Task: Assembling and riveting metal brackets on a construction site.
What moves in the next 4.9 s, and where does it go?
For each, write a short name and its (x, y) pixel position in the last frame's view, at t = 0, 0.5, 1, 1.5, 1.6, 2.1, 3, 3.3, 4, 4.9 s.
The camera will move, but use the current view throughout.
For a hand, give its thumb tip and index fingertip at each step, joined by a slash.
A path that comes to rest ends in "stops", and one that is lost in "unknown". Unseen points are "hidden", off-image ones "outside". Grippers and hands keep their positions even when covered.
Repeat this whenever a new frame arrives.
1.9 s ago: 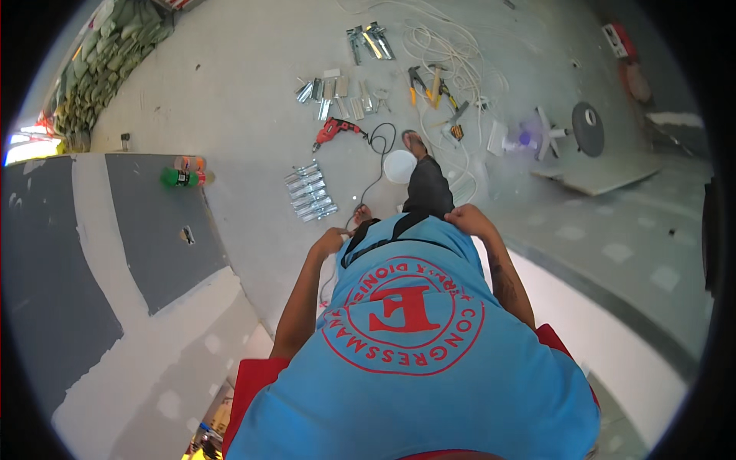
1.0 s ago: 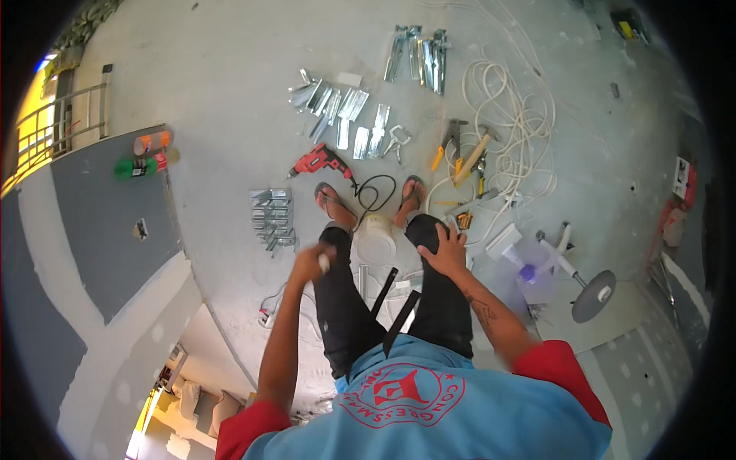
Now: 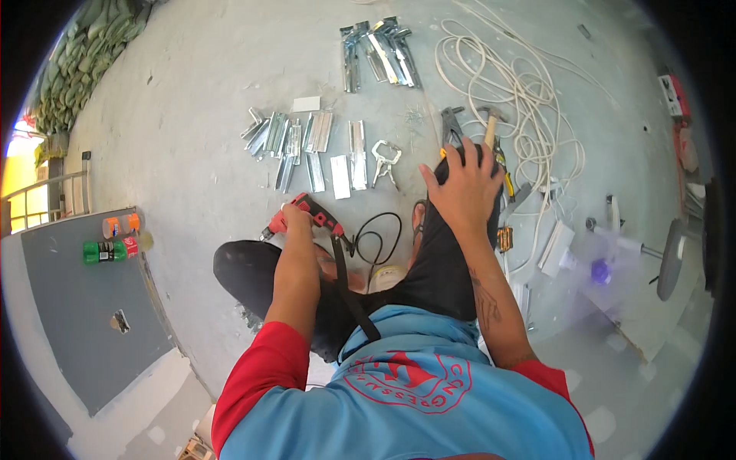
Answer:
short metal channel piece: (340, 177) (340, 177) (340, 177) (340, 177) (340, 177) (337, 180) (240, 152) (234, 163) (220, 170) (277, 155)
long L-shaped metal bracket: (358, 154) (358, 154) (358, 154) (358, 154) (358, 154) (358, 154) (358, 156) (353, 164) (310, 95) (318, 127)
left hand: (287, 190)/(291, 207) (255, 127)/(265, 117) unknown
right hand: (431, 165)/(454, 145) (444, 243)/(449, 216) unknown

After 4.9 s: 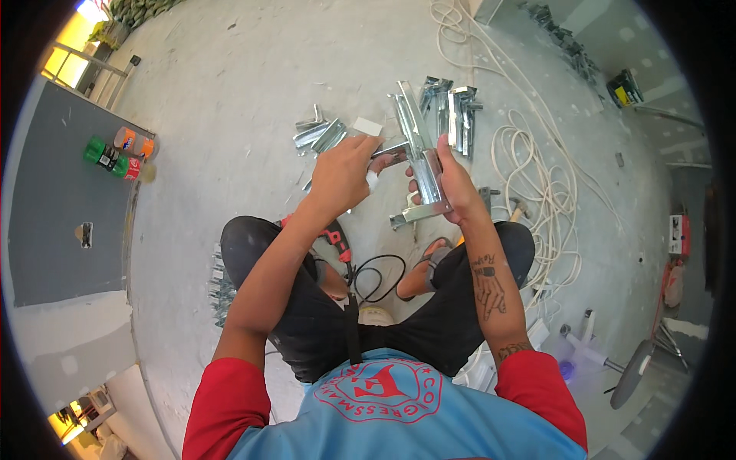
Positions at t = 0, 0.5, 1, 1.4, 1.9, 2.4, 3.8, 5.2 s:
short metal channel piece: (384, 153) (390, 160) (388, 164) (384, 169) (371, 177) (388, 172) stops
long L-shaped metal bracket: (419, 151) (413, 163) (411, 164) (405, 163) (402, 161) (407, 168) (417, 170) (421, 170)
left hand: (386, 156)/(381, 137) (391, 165)/(386, 151) (386, 164)/(380, 161) (385, 164)/(379, 159) (380, 161)/(375, 157) (387, 174)/(379, 165) (379, 182)/(371, 166) (376, 185)/(372, 169)
right hand: (445, 134)/(410, 157) (430, 145)/(403, 173) (429, 147)/(403, 172) (424, 147)/(405, 178) (423, 144)/(401, 173) (423, 149)/(399, 177) (433, 139)/(398, 172) (419, 149)/(397, 170)

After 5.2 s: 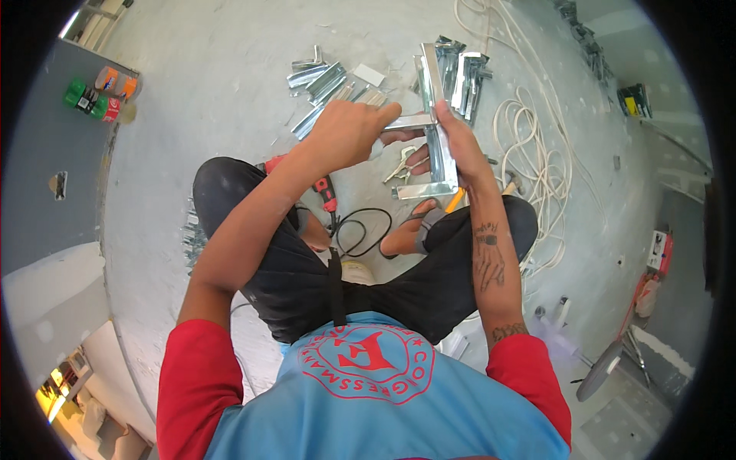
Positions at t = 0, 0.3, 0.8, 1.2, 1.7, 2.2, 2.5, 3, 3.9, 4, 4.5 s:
short metal channel piece: (405, 122) (438, 91) (516, 93) (524, 95) (477, 101) (429, 117) (423, 123) (425, 125) (411, 140) (410, 139) (402, 161)
long L-shaped metal bracket: (437, 124) (491, 109) (552, 134) (557, 136) (524, 115) (487, 110) (479, 107) (474, 117) (459, 119) (458, 119) (446, 119)
locking C-clamp pliers: (404, 166) (404, 166) (404, 166) (399, 170) (314, 63) (365, 43) (413, 58) (431, 96) (419, 101) (416, 102) (399, 117)
left hand: (385, 133)/(383, 115) (375, 77)/(369, 51) (398, 174)/(389, 165) (385, 176)/(381, 169) (320, 61)/(316, 76) (370, 61)/(383, 63) (424, 107)/(388, 103) (442, 107)/(437, 127) (441, 123)/(427, 137) (439, 122)/(426, 136) (424, 146)/(406, 150)
right hand: (438, 102)/(408, 120) (500, 89)/(470, 95) (566, 121)/(532, 111) (572, 116)/(535, 105) (544, 105)/(510, 94) (496, 101)/(471, 104) (499, 99)/(468, 105) (504, 98)/(459, 122) (490, 105)/(445, 135) (487, 104)/(444, 134) (450, 145)/(421, 111)

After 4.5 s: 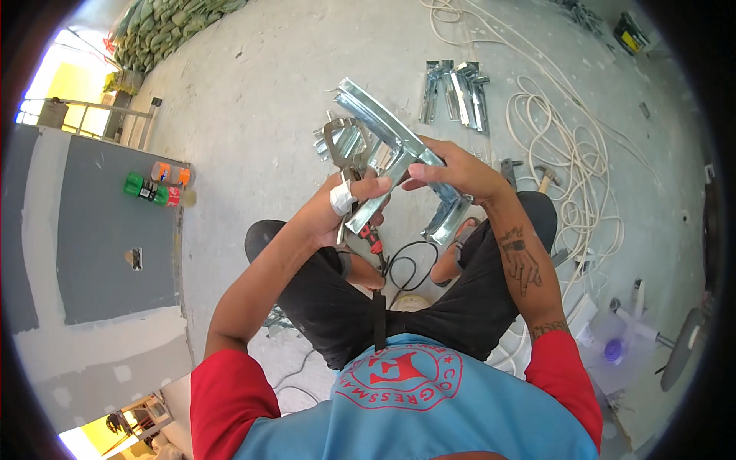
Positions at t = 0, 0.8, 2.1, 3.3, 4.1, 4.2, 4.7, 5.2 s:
short metal channel piece: (381, 192) (359, 254) (415, 259) (420, 259) (430, 247) (433, 249) (436, 252) (442, 243)
long L-shaped metal bracket: (408, 144) (366, 196) (444, 202) (448, 194) (463, 185) (465, 185) (492, 230) (499, 230)
locking C-clamp pliers: (348, 161) (315, 221) (341, 245) (399, 233) (375, 230) (372, 227) (358, 223) (382, 205)
left hand: (385, 175)/(384, 182) (353, 263)/(366, 214) (368, 265)/(360, 267) (348, 251)/(371, 254) (341, 241)/(358, 220) (337, 237)/(360, 215) (337, 234)/(370, 201) (342, 235)/(386, 194)
right hand: (412, 165)/(393, 144) (412, 264)/(386, 178) (442, 228)/(429, 205) (447, 223)/(437, 208) (457, 206)/(448, 197) (460, 206)/(450, 197) (466, 194)/(445, 188) (473, 194)/(455, 184)

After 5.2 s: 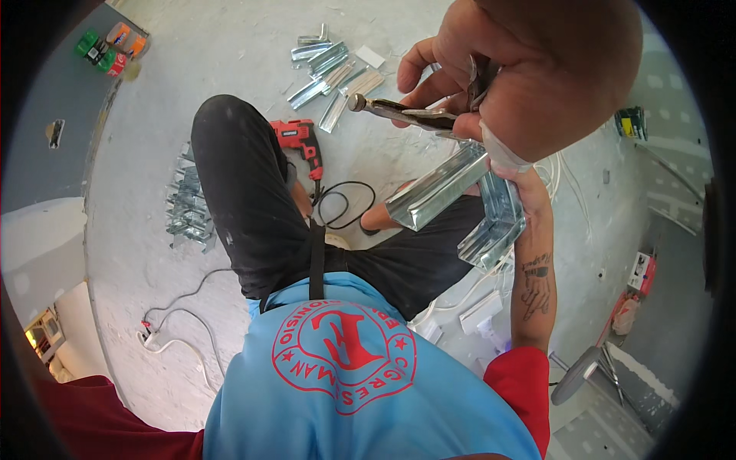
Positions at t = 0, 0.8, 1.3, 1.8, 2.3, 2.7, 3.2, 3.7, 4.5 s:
short metal channel piece: (437, 187) (434, 208) (433, 190) (440, 176) (450, 177) (447, 172) (472, 161) (451, 173) (461, 167)
long L-shaped metal bracket: (499, 198) (507, 208) (503, 203) (504, 140) (516, 137) (513, 133) (512, 131) (518, 136) (520, 130)
locking C-clamp pliers: (437, 120) (394, 106) (460, 124) (531, 137) (531, 142) (522, 139) (524, 147) (505, 146) (494, 147)
left hand: (406, 126)/(447, 111) (423, 124)/(468, 114) (441, 124)/(467, 120) (444, 109)/(460, 109) (448, 139)/(507, 117) (410, 111)/(444, 102) (437, 162)/(479, 154) (411, 195)/(473, 148) (464, 206)/(464, 148)
right hand: (497, 156)/(466, 139) (500, 170)/(473, 141) (490, 167)/(471, 136) (507, 153)/(484, 132) (516, 155)/(495, 133) (514, 157)/(498, 135) (515, 160)/(494, 126) (528, 171)/(504, 137) (534, 175)/(508, 125)

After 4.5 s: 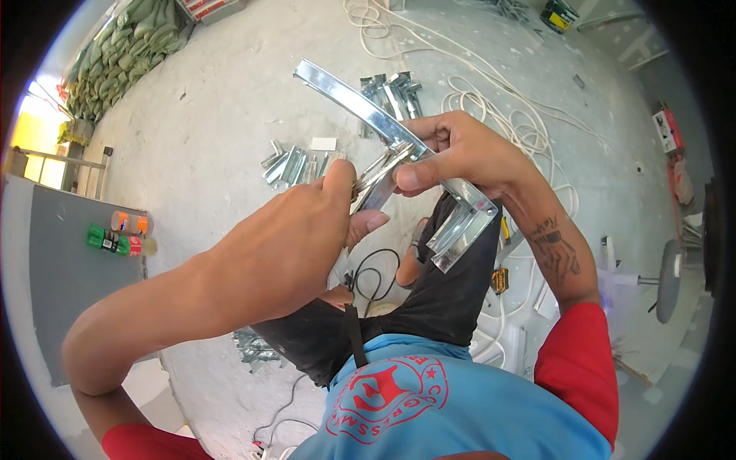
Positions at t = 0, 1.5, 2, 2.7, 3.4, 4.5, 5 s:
short metal channel piece: (370, 207) (344, 196) (334, 181) (371, 209) stops
long L-shaped metal bracket: (405, 138) (399, 139) (392, 129) (372, 191) stops
locking C-clamp pliers: (370, 178) (317, 153) (301, 168) (364, 208) stops
left hand: (366, 240)/(332, 205) (321, 139)/(312, 167) (316, 144)/(312, 180) (367, 205)/(360, 205) (317, 230)/(307, 232) (313, 243)/(297, 260) (290, 225)/(291, 248)
right hand: (403, 175)/(384, 147) (452, 74)/(405, 124) (475, 116)/(450, 133) (523, 144)/(500, 143) (514, 180)/(496, 172) (430, 205)/(436, 199) (530, 188)/(529, 181)

